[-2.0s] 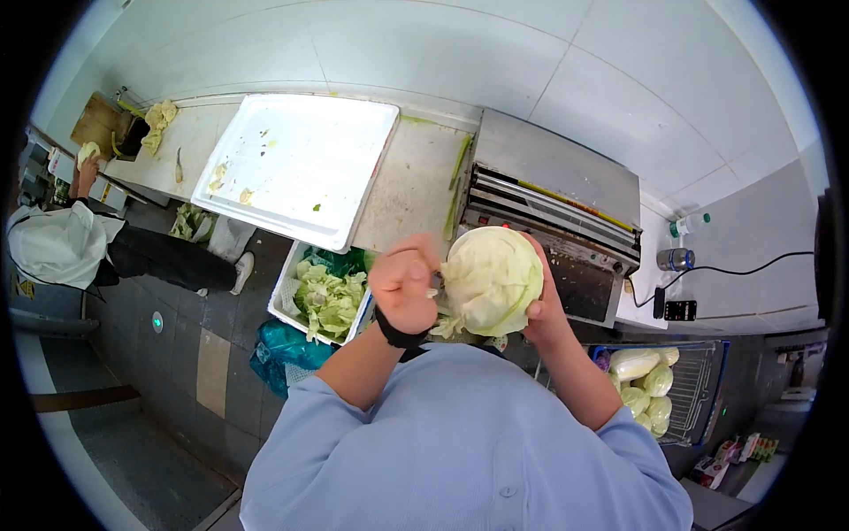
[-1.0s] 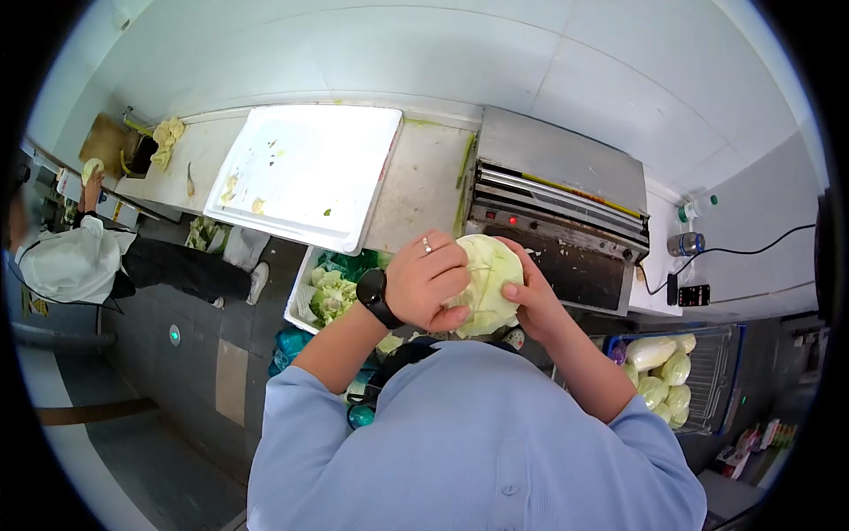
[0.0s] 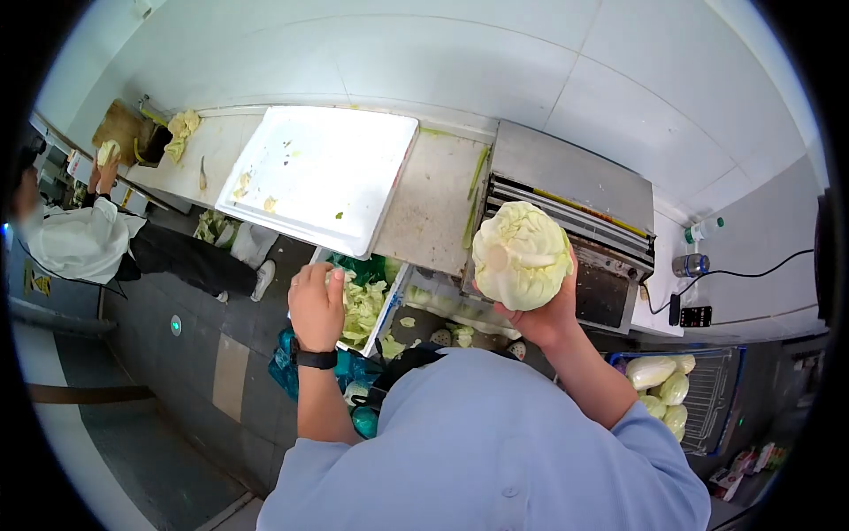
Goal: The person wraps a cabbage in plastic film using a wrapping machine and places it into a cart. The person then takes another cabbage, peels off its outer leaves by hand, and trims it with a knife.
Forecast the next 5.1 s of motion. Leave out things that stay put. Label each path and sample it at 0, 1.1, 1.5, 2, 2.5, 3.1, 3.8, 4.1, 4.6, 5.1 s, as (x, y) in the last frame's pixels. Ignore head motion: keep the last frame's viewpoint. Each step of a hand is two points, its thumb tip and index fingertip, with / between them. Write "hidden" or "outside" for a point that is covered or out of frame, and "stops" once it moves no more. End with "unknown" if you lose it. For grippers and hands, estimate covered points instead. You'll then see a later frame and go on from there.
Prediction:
pale green cabbage: (521, 256) (529, 282) (571, 270) (625, 265) (612, 275) (561, 283) (548, 283) (548, 287) (540, 284) (539, 283)
left hand: (337, 269)/(329, 274) (471, 238)/(526, 257) (522, 253)/(529, 245) (618, 264)/(597, 244) (603, 283)/(602, 238) (561, 290)/(564, 264) (553, 270)/(551, 253) (560, 276)/(560, 262) (546, 248)/(542, 246) (541, 240)/(534, 236)
right hand: (568, 241)/(510, 230) (526, 337)/(572, 251) (608, 287)/(576, 264) (651, 289)/(639, 253) (618, 296)/(621, 254) (545, 312)/(584, 258) (533, 310)/(576, 257) (530, 313)/(572, 263) (530, 315)/(564, 263) (532, 315)/(557, 266)

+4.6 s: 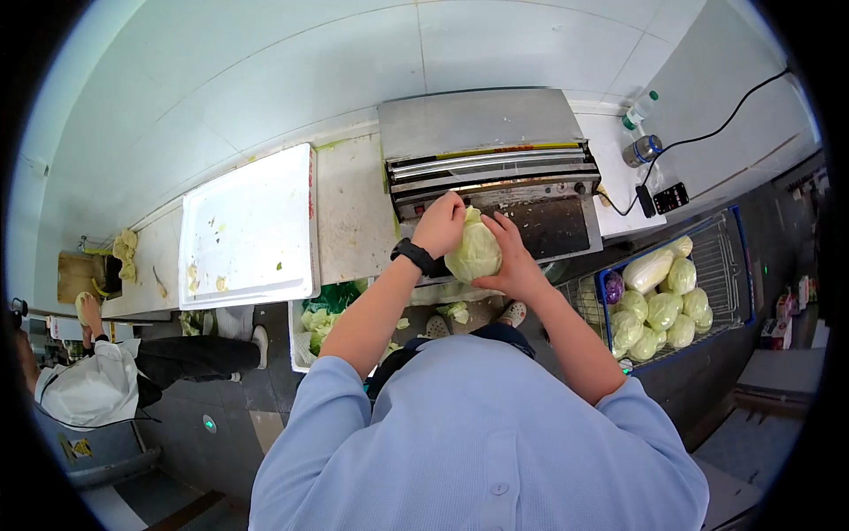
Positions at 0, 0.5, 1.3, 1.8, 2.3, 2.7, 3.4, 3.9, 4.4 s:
pale green cabbage: (474, 250) (472, 249) (474, 246) (480, 243) (480, 244) (479, 242) (479, 237) (485, 235) (490, 232)
left hand: (465, 210)/(461, 210) (457, 205)/(448, 204) (343, 308)/(336, 300) (464, 267)/(473, 228) (460, 255)/(466, 235) (450, 238)/(456, 233) (378, 298)/(379, 293) (463, 232)/(476, 220) (465, 239)/(471, 233)
right hand: (478, 284)/(486, 218) (479, 284)/(481, 224) (481, 279)/(485, 219) (483, 278)/(483, 216) (485, 278)/(485, 214) (483, 245)/(484, 209) (491, 231)/(488, 205) (497, 226)/(490, 206) (503, 225)/(503, 199)

